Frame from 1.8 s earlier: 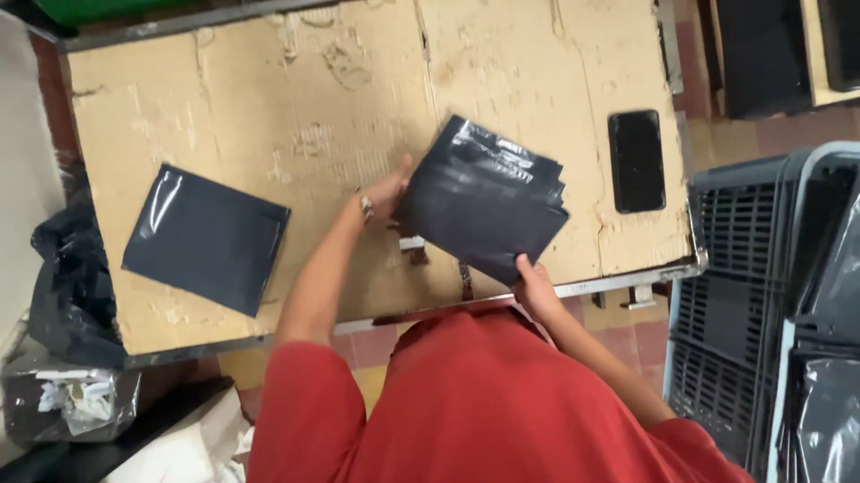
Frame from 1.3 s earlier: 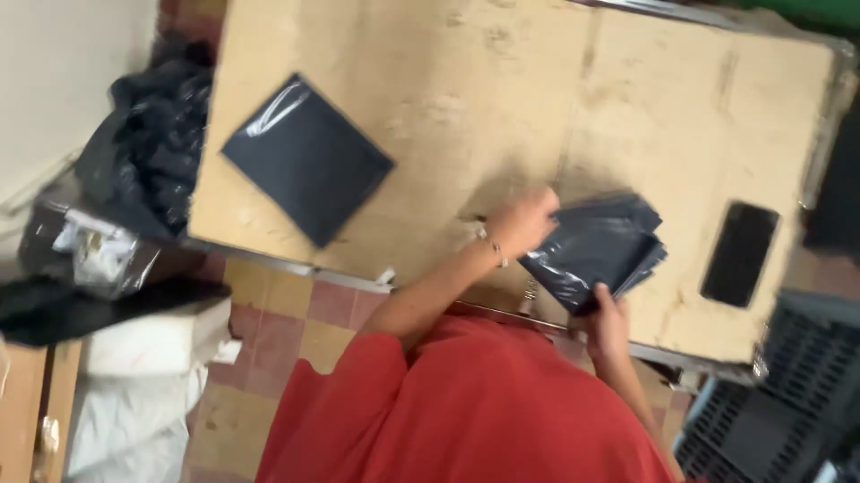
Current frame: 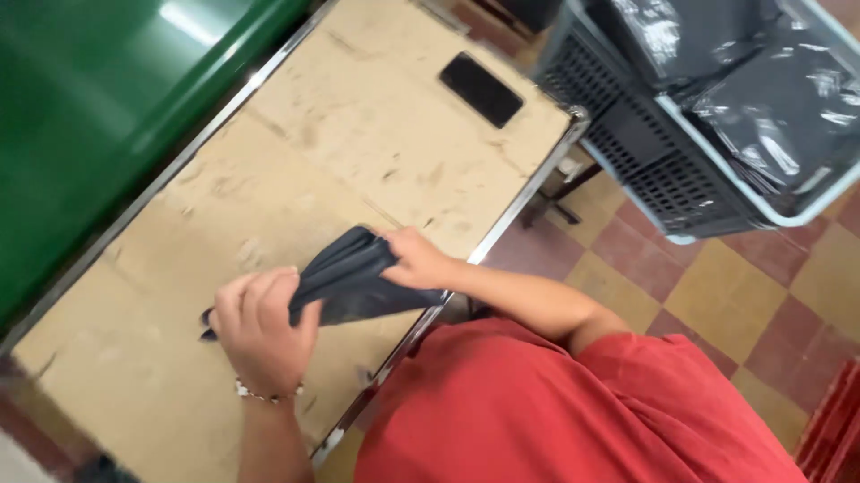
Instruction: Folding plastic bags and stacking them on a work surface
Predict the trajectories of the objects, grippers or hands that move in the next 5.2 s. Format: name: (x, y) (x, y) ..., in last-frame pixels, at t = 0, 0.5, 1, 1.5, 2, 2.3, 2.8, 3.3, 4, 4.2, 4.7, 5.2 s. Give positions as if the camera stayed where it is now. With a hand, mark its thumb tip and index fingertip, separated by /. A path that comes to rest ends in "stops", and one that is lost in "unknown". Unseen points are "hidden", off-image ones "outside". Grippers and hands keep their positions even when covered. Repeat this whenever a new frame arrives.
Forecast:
black plastic bag: (336, 288) (806, 114) hidden hidden hidden hidden hidden hidden hidden hidden hidden hidden
black plastic bag: (339, 272) (819, 96) (712, 127) hidden hidden hidden hidden hidden hidden hidden hidden hidden
black plastic bag: hidden hidden (48, 211) (51, 270) outside (4, 306) (44, 330) (114, 328) (159, 330) (164, 335) (145, 340) (56, 412)
left hand: (310, 289)/(293, 282) (388, 234)/(380, 225) (313, 291)/(313, 291) (249, 393)/(252, 392) (269, 341)/(267, 337) (279, 335)/(279, 330) (264, 292)/(258, 291) (214, 399)/(184, 404) (237, 345)/(189, 350) (281, 343)/(236, 337) (298, 378)/(257, 369) (228, 452)/(213, 439)
right hand: (375, 262)/(382, 260) (840, 117)/(844, 111) (480, 151)/(487, 111) (192, 215)/(202, 193) (168, 239)/(156, 199) (187, 241)/(189, 229) (162, 239)/(176, 232) (245, 235)/(273, 242) (310, 273)/(291, 248) (302, 270)/(299, 258) (317, 268)/(324, 267) (239, 297)/(213, 278)

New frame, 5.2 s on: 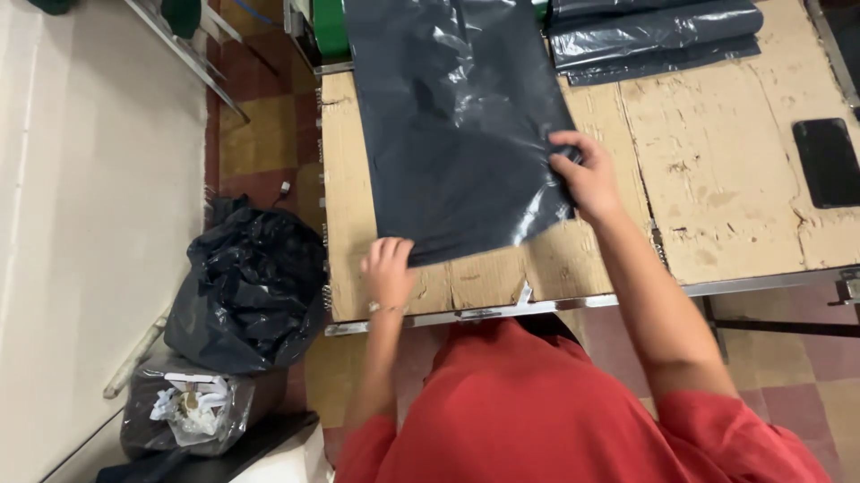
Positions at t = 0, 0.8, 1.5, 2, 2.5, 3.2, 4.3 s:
black plastic bag: (460, 127) (458, 137) (471, 143) (470, 138) (477, 203) (485, 236) (453, 196)
black plastic bag: (654, 36) (654, 36) (654, 36) (654, 36) (654, 36) (654, 36) outside
left hand: (409, 265)/(415, 246) (293, 66)/(309, 104) (431, 138)/(403, 112) (403, 143)/(428, 141) (387, 201)/(364, 189) (466, 237)/(468, 241) (523, 142)/(515, 134)
right hand: (554, 163)/(554, 135) (543, 79)/(554, 71) (507, 86)/(536, 62) (519, 76)/(520, 67) (565, 221)/(559, 215) (497, 306)/(485, 293) (734, 42)/(744, 36)

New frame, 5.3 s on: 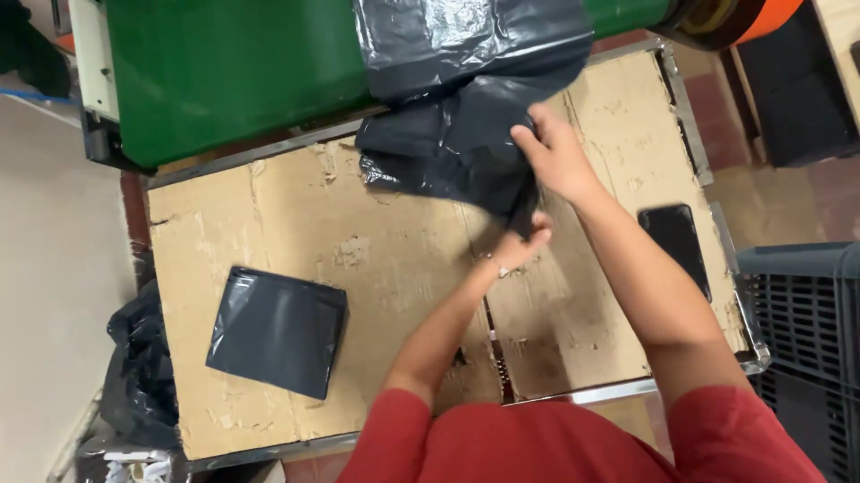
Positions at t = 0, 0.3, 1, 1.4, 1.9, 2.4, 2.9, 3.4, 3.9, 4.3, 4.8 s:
black plastic bag: (470, 101) (492, 139) (463, 356) outside (469, 220) (467, 214) (470, 297) (467, 320) (465, 340) (492, 367) (551, 326)
left hand: (550, 231)/(551, 225) (491, 215)/(501, 206) (380, 357)/(376, 335) outside (369, 180)/(357, 188) (499, 246)/(486, 218) (353, 245)/(385, 234) (390, 341)/(395, 319) (414, 371)/(405, 365) (505, 413)/(497, 400) (506, 279)/(481, 271)
right hand: (520, 128)/(525, 130) (583, 172)/(576, 166) (597, 356)/(607, 331) (744, 444)/(733, 405) (536, 137)/(559, 127) (521, 130)/(554, 108) (575, 284)/(590, 286) (578, 328)/(572, 304) (569, 355)/(564, 339) (501, 398)/(488, 377) (588, 338)/(569, 340)

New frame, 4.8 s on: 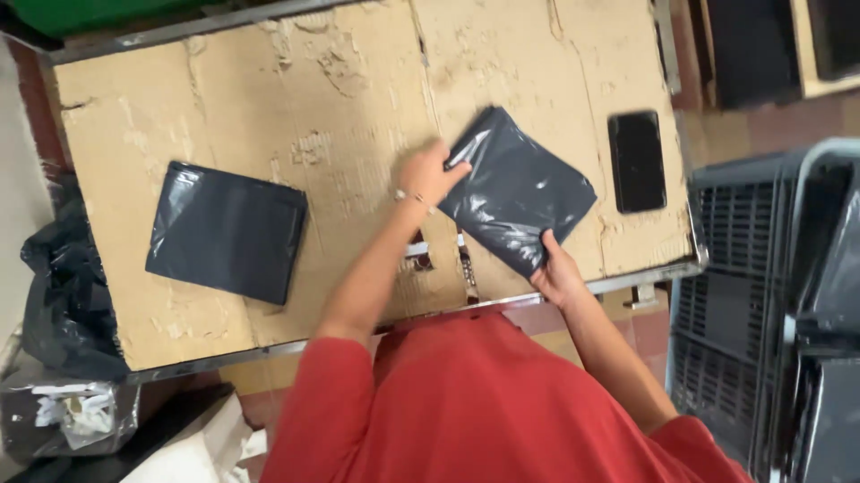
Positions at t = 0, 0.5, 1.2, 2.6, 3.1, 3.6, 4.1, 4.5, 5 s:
black plastic bag: (227, 232) (227, 232) (239, 221) outside hidden hidden hidden hidden hidden
black plastic bag: (515, 190) (418, 220) (238, 214) outside hidden hidden hidden hidden hidden
black plastic bag: hidden hidden hidden hidden hidden outside (132, 52) (206, 217) (231, 223)
black plastic bag: hidden hidden hidden hidden hidden outside (442, 6) (477, 107) (477, 107)
left hand: (469, 167)/(444, 160) (335, 238)/(319, 227) (157, 208)/(159, 211) (392, 234)/(398, 217) (270, 141)/(273, 140) (164, 27)/(211, 27) (169, 159)/(200, 174) (260, 337)/(271, 346) (251, 237)/(249, 214)
right hand: (545, 228)/(527, 233) (441, 214)/(446, 194) (279, 216)/(286, 208) outside (580, 200)/(601, 186) outside (460, 145)/(455, 147) (347, 246)/(343, 255) (352, 291)/(374, 248)

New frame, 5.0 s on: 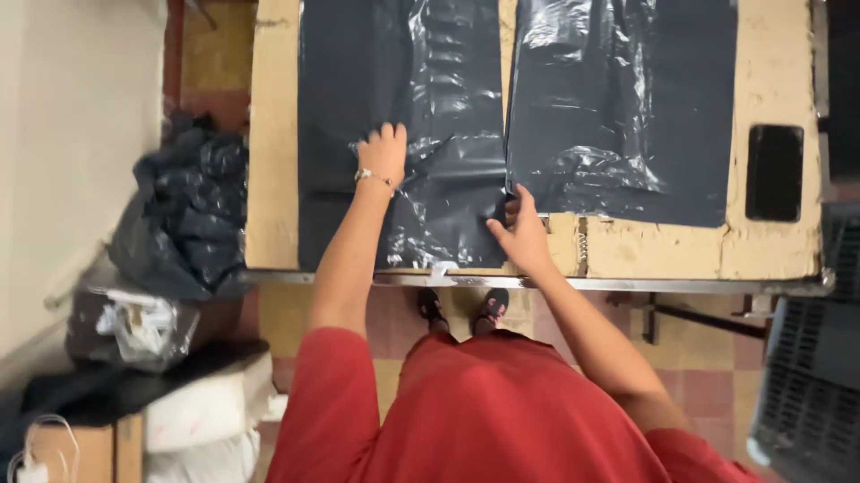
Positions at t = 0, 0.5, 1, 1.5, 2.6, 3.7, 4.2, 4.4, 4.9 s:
black plastic bag: (400, 134) (389, 134) (371, 127) (361, 178) (406, 93) (398, 153) (401, 197) (421, 185) (379, 167)
black plastic bag: (622, 107) (622, 107) (622, 107) (622, 107) (622, 107) (622, 107) (622, 107) (622, 107) (607, 78)
left hand: (398, 161)/(402, 139) (394, 227)/(392, 231) (396, 275)/(379, 252) (280, 335)/(287, 323) (330, 70)/(306, 55) (350, 214)/(332, 179) (376, 202)/(382, 205) (359, 163)/(367, 164) (529, 180)/(531, 131)
right hand: (488, 226)/(516, 191) (489, 158)/(492, 193) (471, 194)/(498, 154) (550, 277)/(528, 262) (455, 6)/outside (465, 233)/(450, 182) (413, 263)/(410, 264) (451, 223)/(444, 225) (687, 172)/(730, 173)

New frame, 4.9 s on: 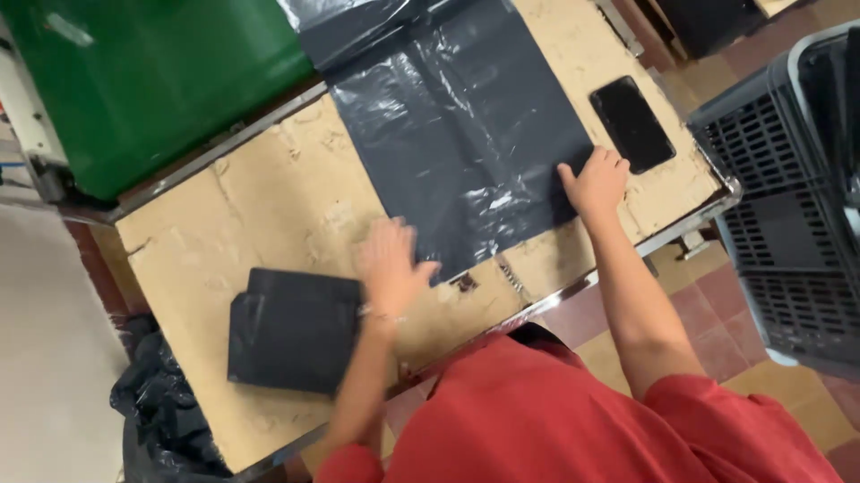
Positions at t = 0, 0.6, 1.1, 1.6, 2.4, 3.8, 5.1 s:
black plastic bag: (450, 127) (447, 133) (488, 181) (458, 173) (438, 151) (510, 198) (459, 257)
left hand: (428, 268)/(404, 230) (518, 246)/(499, 222) (424, 381)/(437, 361) (273, 182)/(305, 164) (471, 173)/(457, 147) (448, 178)/(474, 200) (241, 342)/(226, 339)
right hand: (559, 175)/(592, 159) (557, 154)/(576, 119) (686, 223)/(665, 198) (568, 69)/(579, 67) (454, 28)/(452, 13) (558, 255)/(555, 269) (434, 290)/(437, 256)

